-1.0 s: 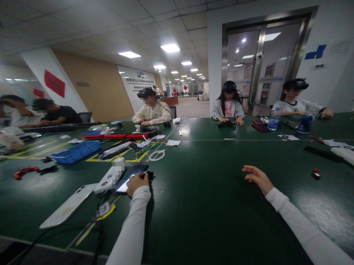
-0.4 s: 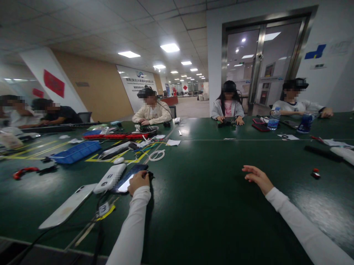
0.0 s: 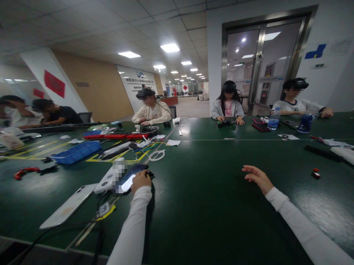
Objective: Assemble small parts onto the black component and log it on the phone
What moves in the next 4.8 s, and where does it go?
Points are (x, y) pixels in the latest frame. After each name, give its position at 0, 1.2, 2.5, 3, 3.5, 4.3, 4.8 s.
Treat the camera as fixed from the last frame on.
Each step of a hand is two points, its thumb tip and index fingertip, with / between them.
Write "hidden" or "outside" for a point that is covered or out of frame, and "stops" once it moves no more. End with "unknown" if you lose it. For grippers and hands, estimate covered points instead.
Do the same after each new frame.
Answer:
small black wired component: (150, 174) (153, 175) (230, 183) stops
left hand: (148, 174)/(148, 171) (152, 173)/(150, 173) (227, 186)/(228, 181) (226, 185)/(228, 180) (226, 185)/(227, 181) (225, 183)/(228, 179) (221, 178)/(222, 175)
right hand: (248, 175)/(244, 167) (247, 176)/(244, 167) (233, 194)/(228, 175) stops

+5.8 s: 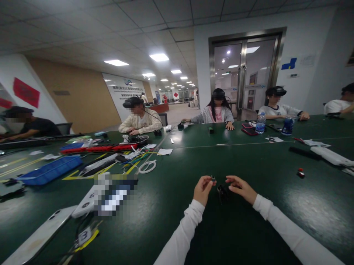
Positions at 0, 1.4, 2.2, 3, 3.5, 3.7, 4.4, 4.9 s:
small black wired component: (222, 191) (140, 190) stops
left hand: (213, 182)/(212, 180) (137, 188)/(134, 187) (134, 192)/(130, 194) (135, 192)/(130, 194) stops
right hand: (230, 188)/(227, 178) (238, 183)/(235, 175) (238, 186)/(235, 177) stops

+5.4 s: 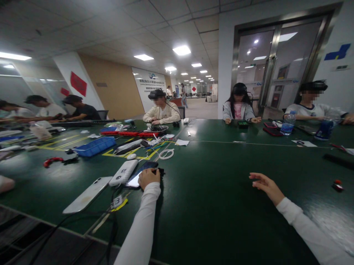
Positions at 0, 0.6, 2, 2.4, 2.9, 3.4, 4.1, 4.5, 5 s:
small black wired component: (160, 172) (163, 171) (161, 173) (161, 173) (163, 172) (189, 172) (248, 185) stops
left hand: (158, 170)/(154, 171) (162, 170)/(160, 170) (161, 170)/(158, 170) (161, 170)/(158, 169) (162, 170)/(161, 169) (190, 172)/(190, 169) (244, 186)/(243, 181) stops
right hand: (255, 183)/(251, 174) (254, 183)/(251, 175) (254, 183)/(250, 176) (253, 183)/(250, 176) (253, 183)/(250, 176) (251, 185)/(247, 177) (249, 193)/(245, 177) stops

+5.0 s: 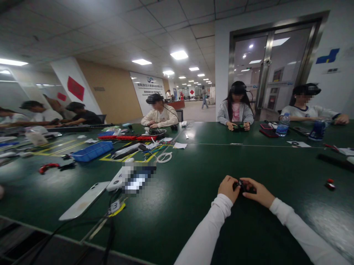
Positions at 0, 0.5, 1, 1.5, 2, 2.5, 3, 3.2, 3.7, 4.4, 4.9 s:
small black wired component: (243, 187) (243, 186) (241, 187) (240, 186) (243, 185) (210, 172) (160, 175) (158, 176) stops
left hand: (239, 187)/(239, 183) (235, 182)/(236, 178) (223, 173)/(223, 171) (233, 176)/(232, 174) (241, 187)/(242, 182) (209, 174)/(210, 171) (160, 174)/(158, 173) (157, 175)/(155, 174) (150, 176)/(148, 177) (154, 176)/(151, 178) (154, 176)/(151, 177)
right hand: (245, 194)/(241, 180) (245, 195)/(241, 180) (246, 194)/(241, 180) (252, 194)/(242, 177) (252, 193)/(243, 177) (249, 193)/(243, 178) stops

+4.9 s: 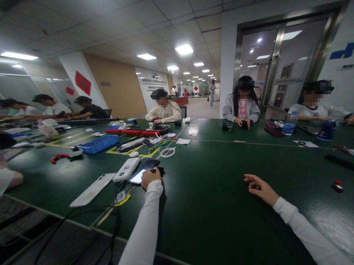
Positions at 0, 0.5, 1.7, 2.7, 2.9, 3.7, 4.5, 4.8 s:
small black wired component: (160, 172) (160, 171) (161, 170) (164, 170) (164, 170) (165, 171) (193, 171) (232, 182)
left hand: (157, 169)/(154, 170) (158, 169)/(155, 170) (160, 168)/(159, 167) (162, 168)/(160, 168) (162, 169)/(160, 167) (163, 169)/(160, 168) (192, 171)/(194, 169) (232, 182)/(233, 179)

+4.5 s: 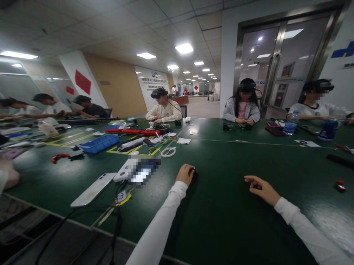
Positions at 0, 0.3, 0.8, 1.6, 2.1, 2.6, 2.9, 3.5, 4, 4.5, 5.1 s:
small black wired component: (194, 171) (233, 182) (247, 185) (247, 185) (247, 185) (246, 185) (246, 185) (247, 185) (246, 184) (244, 185) (243, 184)
left hand: (193, 171)/(195, 169) (233, 182)/(235, 179) (245, 186)/(247, 182) stops
right hand: (252, 189)/(246, 177) (251, 192)/(245, 176) (249, 193)/(244, 176) (250, 194)/(244, 175) (250, 194)/(244, 176) (249, 194)/(244, 176) (250, 194)/(244, 175) (250, 194)/(244, 176) (251, 191)/(245, 174) (259, 176)/(255, 170) (257, 177)/(254, 171)

